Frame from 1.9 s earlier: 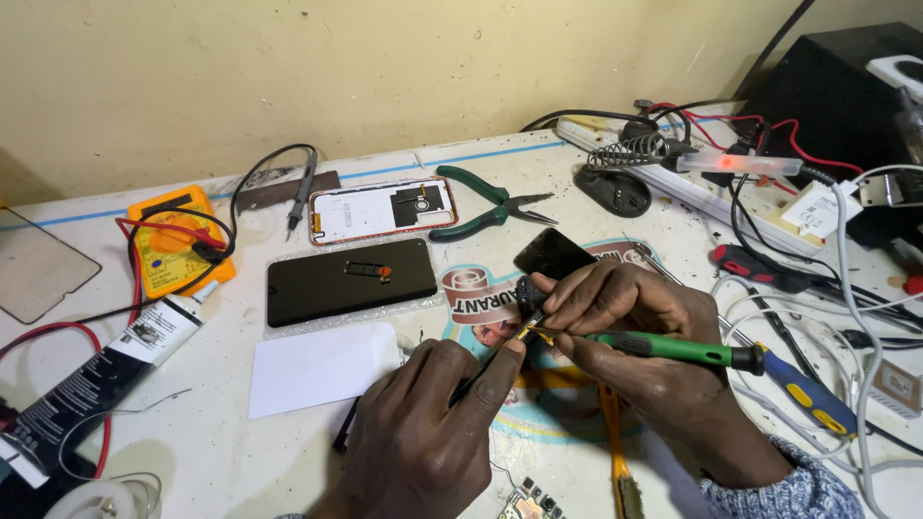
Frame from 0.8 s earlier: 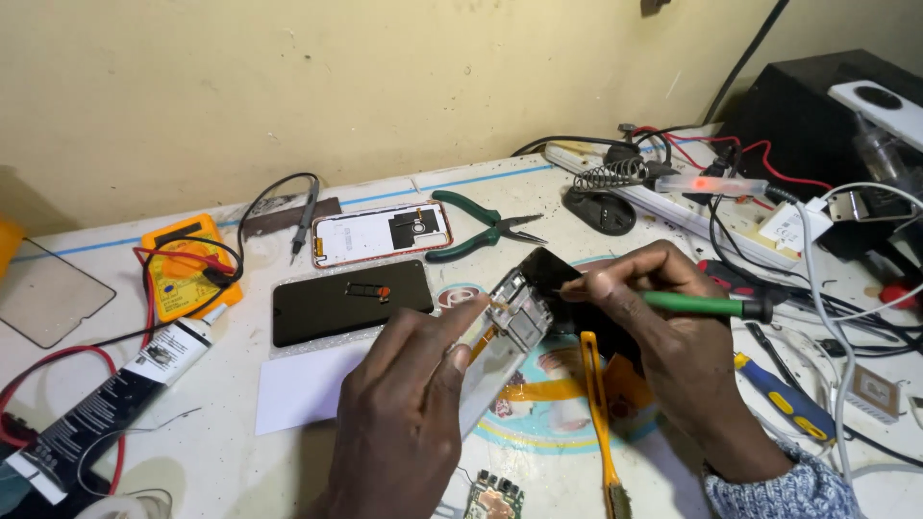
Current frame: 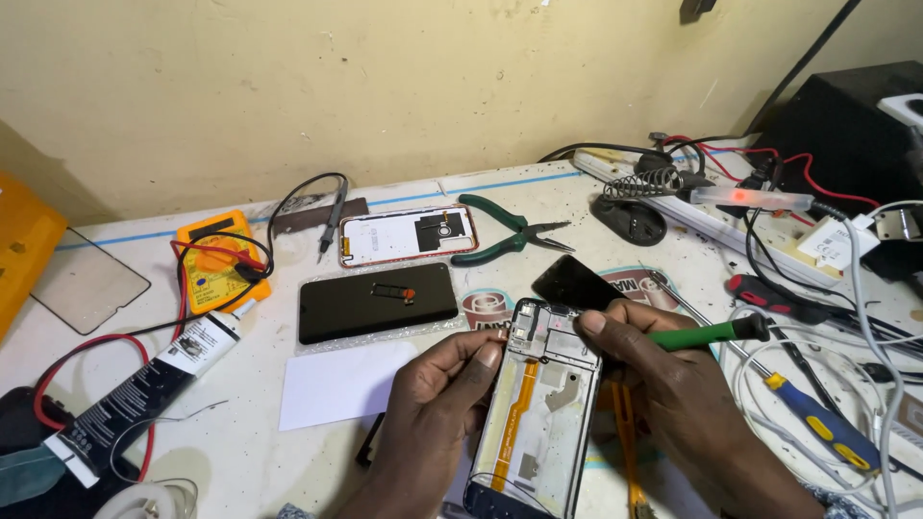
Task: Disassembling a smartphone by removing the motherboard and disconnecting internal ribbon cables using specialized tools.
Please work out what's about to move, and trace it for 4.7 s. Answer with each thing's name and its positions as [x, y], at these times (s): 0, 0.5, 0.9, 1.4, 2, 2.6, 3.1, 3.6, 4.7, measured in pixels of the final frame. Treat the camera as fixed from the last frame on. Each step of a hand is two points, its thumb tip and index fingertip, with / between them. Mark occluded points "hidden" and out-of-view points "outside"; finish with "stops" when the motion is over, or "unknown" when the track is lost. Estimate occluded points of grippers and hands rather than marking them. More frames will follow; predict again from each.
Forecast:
phone frame with orange ribbon cable: [535, 411] [504, 411] [479, 413] [473, 416] [503, 431] [469, 365] [481, 390] [483, 387] [527, 461]
green-handled precision screwdriver: [681, 337] [690, 338] [558, 331] [525, 459] stops
small thin razor blade: hidden hidden hidden outside outside outside hidden hidden [543, 352]
left hand: [493, 351]/[519, 335] [485, 347]/[479, 324] [465, 348]/[451, 332] [466, 347]/[462, 331] [494, 364]/[485, 340] [438, 308]/[425, 298] [463, 327]/[456, 311] [459, 319]/[453, 312] [539, 376]/[530, 383]
right hand: [586, 316]/[618, 357] [604, 324]/[598, 309] [554, 371]/[579, 376] [569, 355]/[566, 360] [630, 346]/[616, 348] [531, 450]/[532, 456] outside/[442, 513] [548, 397]/[546, 400] [559, 351]/[561, 325]

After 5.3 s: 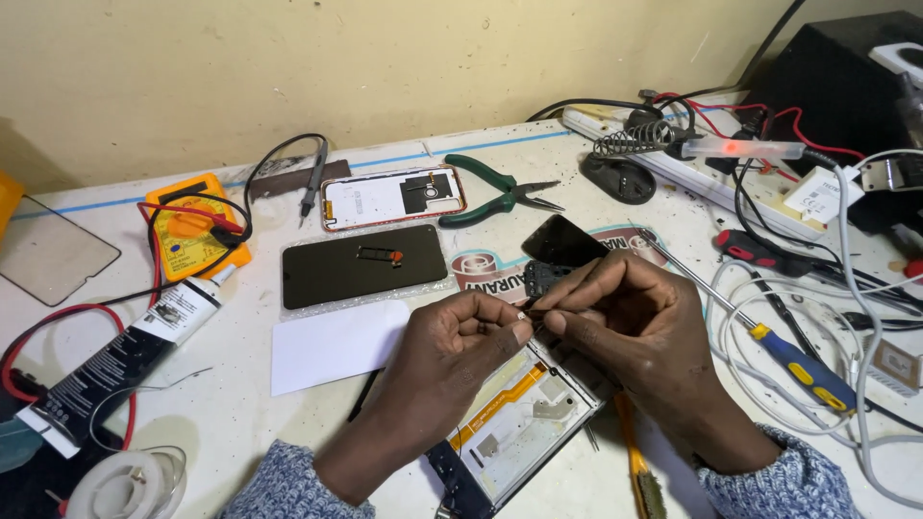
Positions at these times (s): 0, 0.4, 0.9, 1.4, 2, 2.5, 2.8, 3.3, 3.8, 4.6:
phone frame with orange ribbon cable: [516, 412] [512, 419] [528, 414] [528, 418] [520, 429] [511, 431] [510, 432] [510, 432] [511, 436] [520, 441]
small thin razor blade: [532, 307] [531, 316] [545, 317] [548, 313] [546, 335] [541, 342] stops
left hand: [529, 330]/[520, 332] [530, 331]/[527, 306] [540, 337]/[532, 317] [539, 336]/[533, 313] [540, 342]/[534, 315] [538, 341]/[537, 318] [536, 341]/[536, 319] stops
right hand: [547, 321]/[573, 314] [545, 328]/[564, 323] [563, 313]/[586, 301] [557, 318]/[581, 305] [557, 343]/[575, 346] [555, 350]/[573, 367] [557, 357]/[570, 368] [555, 359]/[571, 369] [560, 356]/[574, 371] [548, 368]/[573, 374]

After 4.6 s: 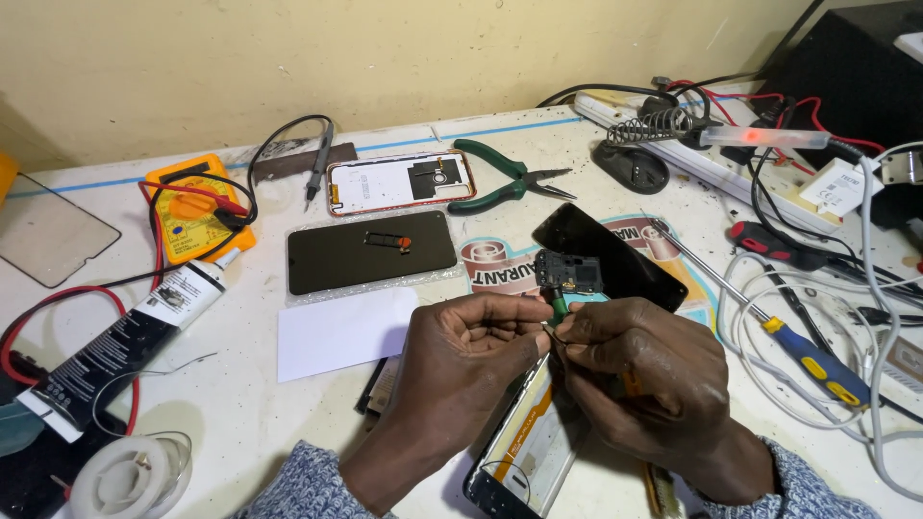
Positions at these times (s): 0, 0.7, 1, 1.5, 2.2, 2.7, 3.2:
phone frame with orange ribbon cable: [529, 432] [541, 417] [541, 417] [542, 427] [551, 418] [522, 384] [521, 385]
small thin razor blade: [555, 337] [575, 305] hidden hidden hidden hidden hidden
left hand: [546, 336]/[550, 314] [551, 336]/[549, 302] [538, 341]/[552, 304] [551, 349]/[546, 296] [534, 382]/[560, 328] [527, 361]/[546, 336] [530, 358]/[549, 340]
right hand: [561, 358]/[587, 365] [613, 310]/[587, 303] [614, 320]/[572, 309] [561, 346]/[555, 322] [575, 350]/[575, 345] [589, 341]/[586, 336] [587, 341]/[584, 337]

